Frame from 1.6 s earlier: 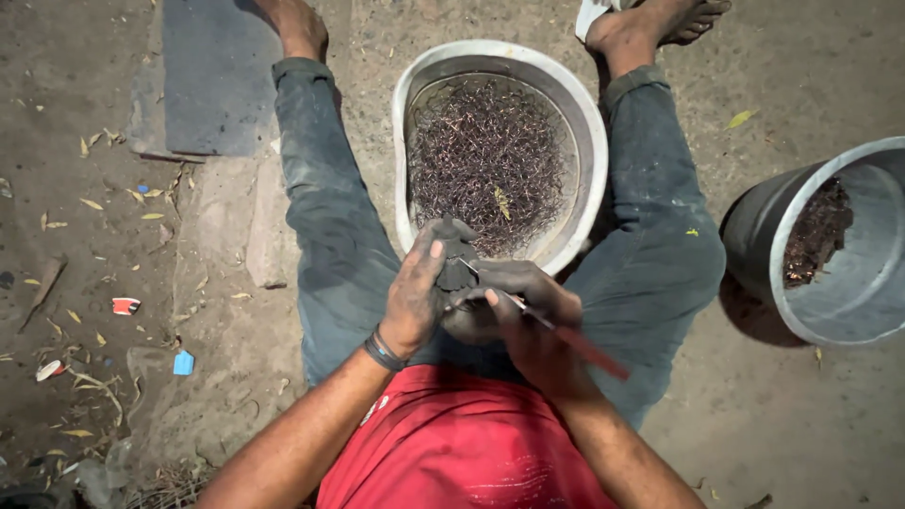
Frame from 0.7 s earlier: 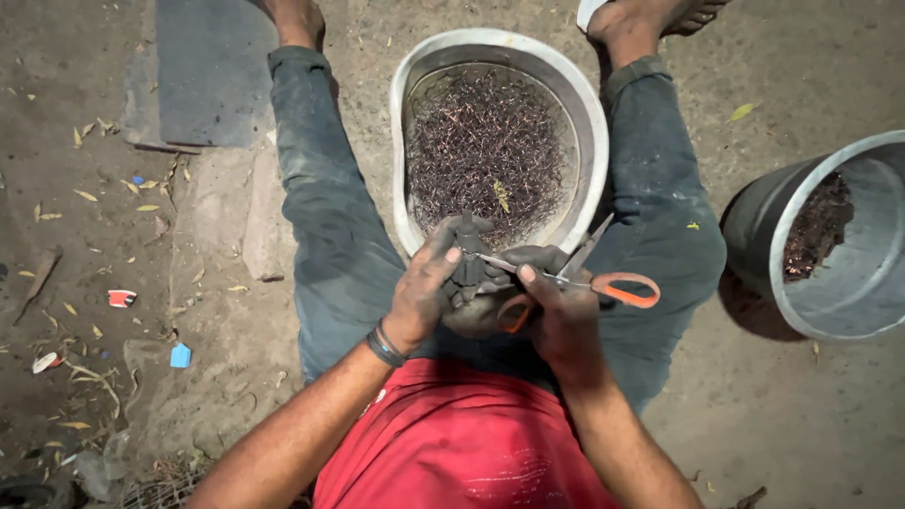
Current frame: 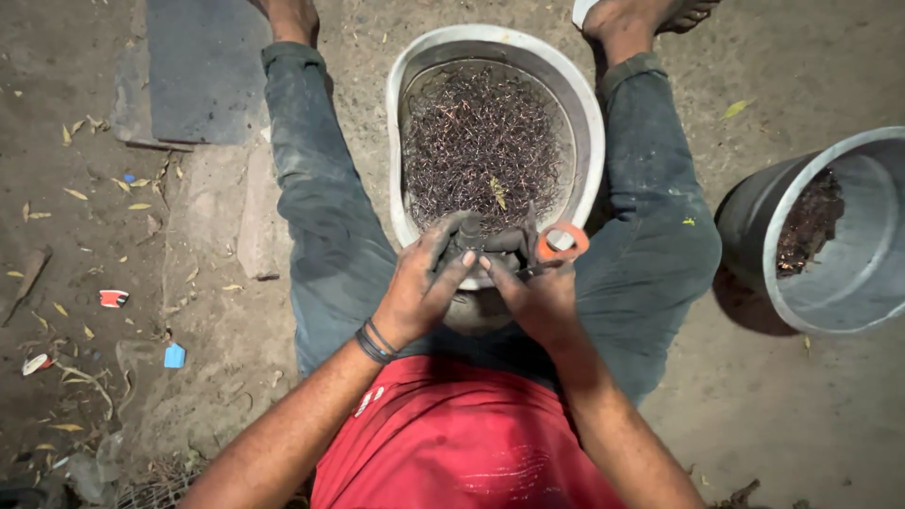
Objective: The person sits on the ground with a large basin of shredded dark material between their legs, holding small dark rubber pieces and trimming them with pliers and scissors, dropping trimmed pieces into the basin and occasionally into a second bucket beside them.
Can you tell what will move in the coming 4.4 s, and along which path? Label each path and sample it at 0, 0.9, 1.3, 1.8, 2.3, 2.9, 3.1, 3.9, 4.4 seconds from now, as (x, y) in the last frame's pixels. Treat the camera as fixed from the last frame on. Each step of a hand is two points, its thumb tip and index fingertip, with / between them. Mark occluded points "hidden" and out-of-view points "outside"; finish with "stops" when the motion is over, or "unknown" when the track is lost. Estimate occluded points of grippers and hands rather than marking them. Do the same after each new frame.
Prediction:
small dark ribbed cylindrical piece: (471, 246) (329, 222) (352, 213) (334, 214) (348, 213) (341, 199) (362, 192) (408, 229) (421, 239)
orange-handled scissors: (544, 249) (436, 298) hidden hidden hidden hidden hidden hidden hidden
red-handled pliers: hidden hidden hidden (411, 276) (417, 281) (450, 303) (505, 236) (502, 264) (484, 273)
left hand: (467, 257)/(467, 216) (318, 205)/(330, 187) (346, 215)/(358, 193) (327, 214)/(334, 188) (339, 212)/(341, 190) (323, 192)/(354, 177) (336, 178)/(373, 165) (442, 242)/(405, 206) (451, 249)/(413, 215)
right hand: (487, 265)/(494, 247) (444, 322)/(434, 309) (455, 293)/(453, 260) (393, 265)/(397, 244) (401, 241)/(408, 238) (477, 317)/(488, 307) (525, 279)/(517, 287) (495, 305)/(500, 279) (487, 306)/(489, 279)

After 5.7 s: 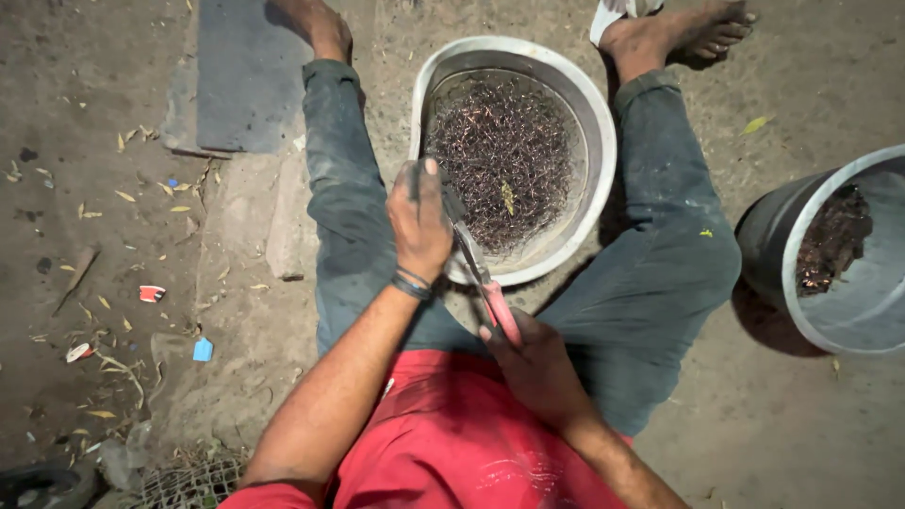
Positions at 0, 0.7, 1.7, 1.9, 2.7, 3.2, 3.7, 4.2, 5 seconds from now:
small dark ribbed cylindrical piece: (441, 198) (446, 173) (447, 203) (460, 219) (476, 248) (488, 254) (478, 245) (483, 255) (488, 241)
red-handled pliers: (488, 286) (507, 283) (499, 299) (529, 285) (542, 274) (529, 312) (521, 278) (523, 307) (536, 277)
left hand: (428, 165)/(434, 182) (434, 139)/(443, 144) (451, 166)/(451, 179) (446, 172)/(464, 203) (486, 198)/(496, 228) (498, 217)/(528, 244) (479, 202)/(500, 230) (493, 218)/(523, 241) (491, 201)/(518, 215)
right hand: (487, 330)/(489, 306) (505, 329)/(510, 322) (506, 352)/(510, 354) (533, 327)/(538, 300) (555, 311)/(562, 291) (560, 343)/(512, 327) (524, 313)/(527, 287) (541, 343)/(510, 319) (533, 309)/(542, 295)

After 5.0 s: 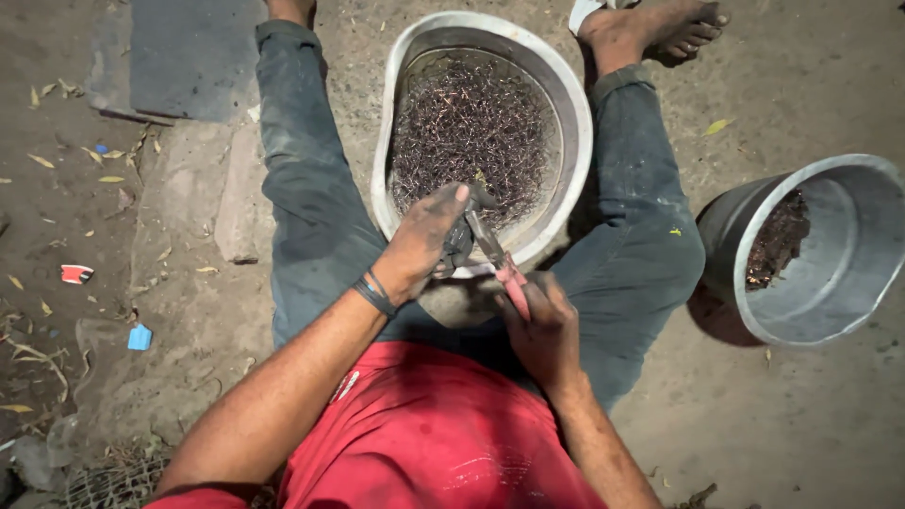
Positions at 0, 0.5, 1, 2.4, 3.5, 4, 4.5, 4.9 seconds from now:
small dark ribbed cylindrical piece: (458, 230) (460, 221) (455, 222) (436, 215) (449, 225) (455, 217) (451, 226) (462, 218)
red-handled pliers: (505, 269) (491, 279) (484, 288) (488, 276) (514, 272) (519, 273) (496, 279) (509, 272)
left hand: (463, 188)/(490, 204) (454, 177)/(500, 199) (458, 181)/(473, 210) (447, 190)/(450, 208) (450, 189)/(454, 210) (452, 182)/(464, 212) (449, 192)/(467, 213) (440, 177)/(488, 207)
right hand: (501, 301)/(511, 287) (492, 326)/(488, 340) (493, 336)/(489, 354) (493, 310)/(495, 291) (508, 312)/(521, 303) (507, 308)/(521, 278) (498, 312)/(509, 298) (511, 320)/(496, 333)

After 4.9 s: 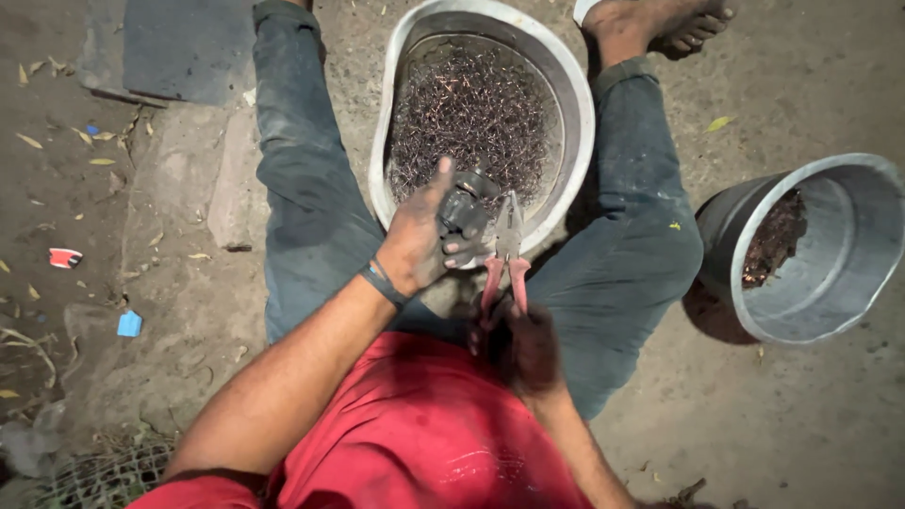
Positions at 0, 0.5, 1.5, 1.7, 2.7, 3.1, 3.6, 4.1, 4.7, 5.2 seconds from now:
small dark ribbed cylindrical piece: (461, 205) (444, 201) (426, 185) (432, 186) (435, 222) (446, 210) (425, 185) (403, 171) (413, 197) (297, 138)
red-handled pliers: (506, 262) (495, 265) (467, 281) (467, 282) (489, 270) (505, 257) (498, 267) (474, 275) (528, 261) (558, 252)
left hand: (439, 162)/(487, 194) (429, 159)/(469, 192) (412, 139)/(426, 154) (430, 161)/(426, 156) (431, 179)/(437, 213) (425, 180)/(472, 196) (405, 157)/(444, 180) (381, 142)/(401, 153) (427, 201)/(433, 187) (317, 118)/(310, 114)
right hand: (508, 310)/(492, 323) (486, 307)/(486, 286) (468, 321)/(478, 295) (467, 325)/(476, 297) (487, 299)/(492, 276) (508, 297)/(490, 301) (487, 302)/(495, 302) (472, 315)/(482, 300) (513, 291)/(513, 285) (535, 283)/(524, 286)

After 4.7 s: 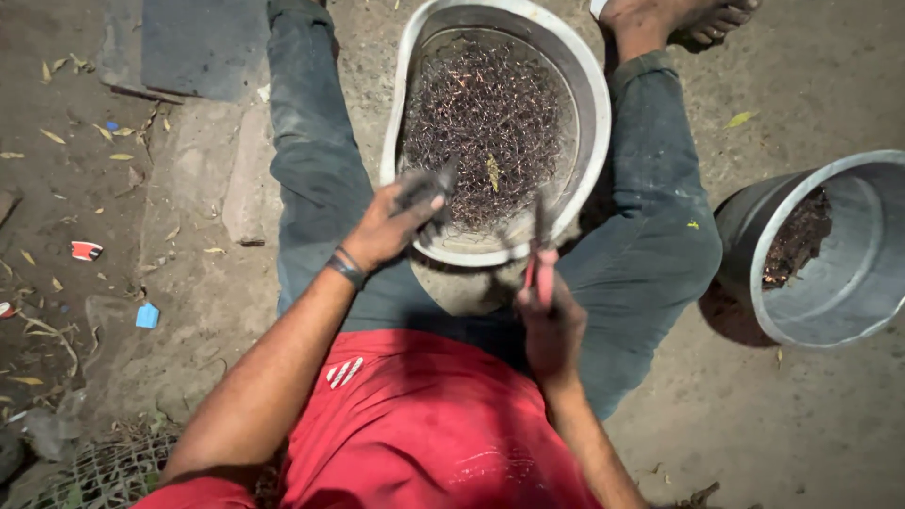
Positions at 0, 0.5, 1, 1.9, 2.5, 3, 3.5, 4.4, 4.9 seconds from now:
small dark ribbed cylindrical piece: (424, 192) (310, 133) (400, 174) (441, 206) (453, 202) (460, 208) (447, 199) (454, 198) (416, 208)
red-handled pliers: (540, 259) (572, 250) (504, 246) (491, 250) (514, 264) (507, 273) (540, 281) (488, 252) (534, 248)
left hand: (439, 196)/(445, 182) (329, 113)/(322, 108) (390, 172)/(408, 150) (434, 221)/(446, 175) (448, 230)/(455, 173) (453, 234)/(457, 175) (448, 232)/(457, 172) (447, 232)/(447, 177) (422, 234)/(420, 186)
right hand: (525, 289)/(525, 283) (547, 281)/(537, 284) (505, 268)/(499, 279) (491, 296)/(495, 270) (503, 301)/(500, 289) (496, 294)/(499, 290) (501, 295)/(505, 280) (483, 288)/(488, 275) (514, 283)/(527, 262)

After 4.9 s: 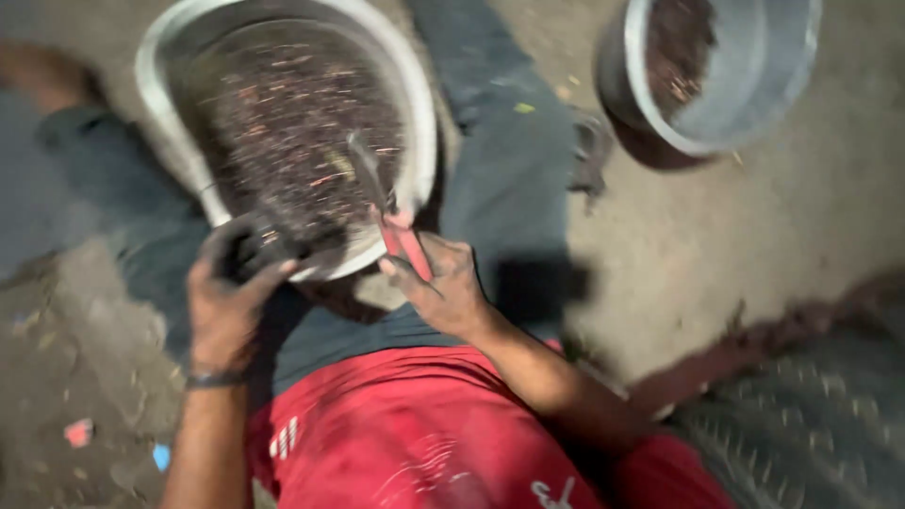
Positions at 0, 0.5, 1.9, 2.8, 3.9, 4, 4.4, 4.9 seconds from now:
small dark ribbed cylindrical piece: (269, 247) (254, 229) (265, 233) (219, 139) (145, 214) (127, 213) (251, 158) (218, 213)
orange-handled scissors: hidden hidden hidden (625, 164) (508, 212) (505, 208) (504, 204) (487, 205)
red-handled pliers: (392, 219) (625, 225) hidden hidden hidden hidden hidden hidden
left hand: (290, 267)/(260, 224) (246, 237)/(247, 212) (267, 241)/(265, 213) (208, 100)/(202, 105) (184, 207)/(111, 193) (160, 208)/(95, 193) (271, 159)/(252, 153) (252, 222)/(202, 179)
right hand: (392, 264)/(395, 236) (613, 214)/(610, 225) (534, 234)/(552, 236) (582, 182)/(593, 194) (463, 198)/(464, 190) (460, 195)/(460, 187) (461, 195)/(461, 190) (437, 195)/(439, 178)

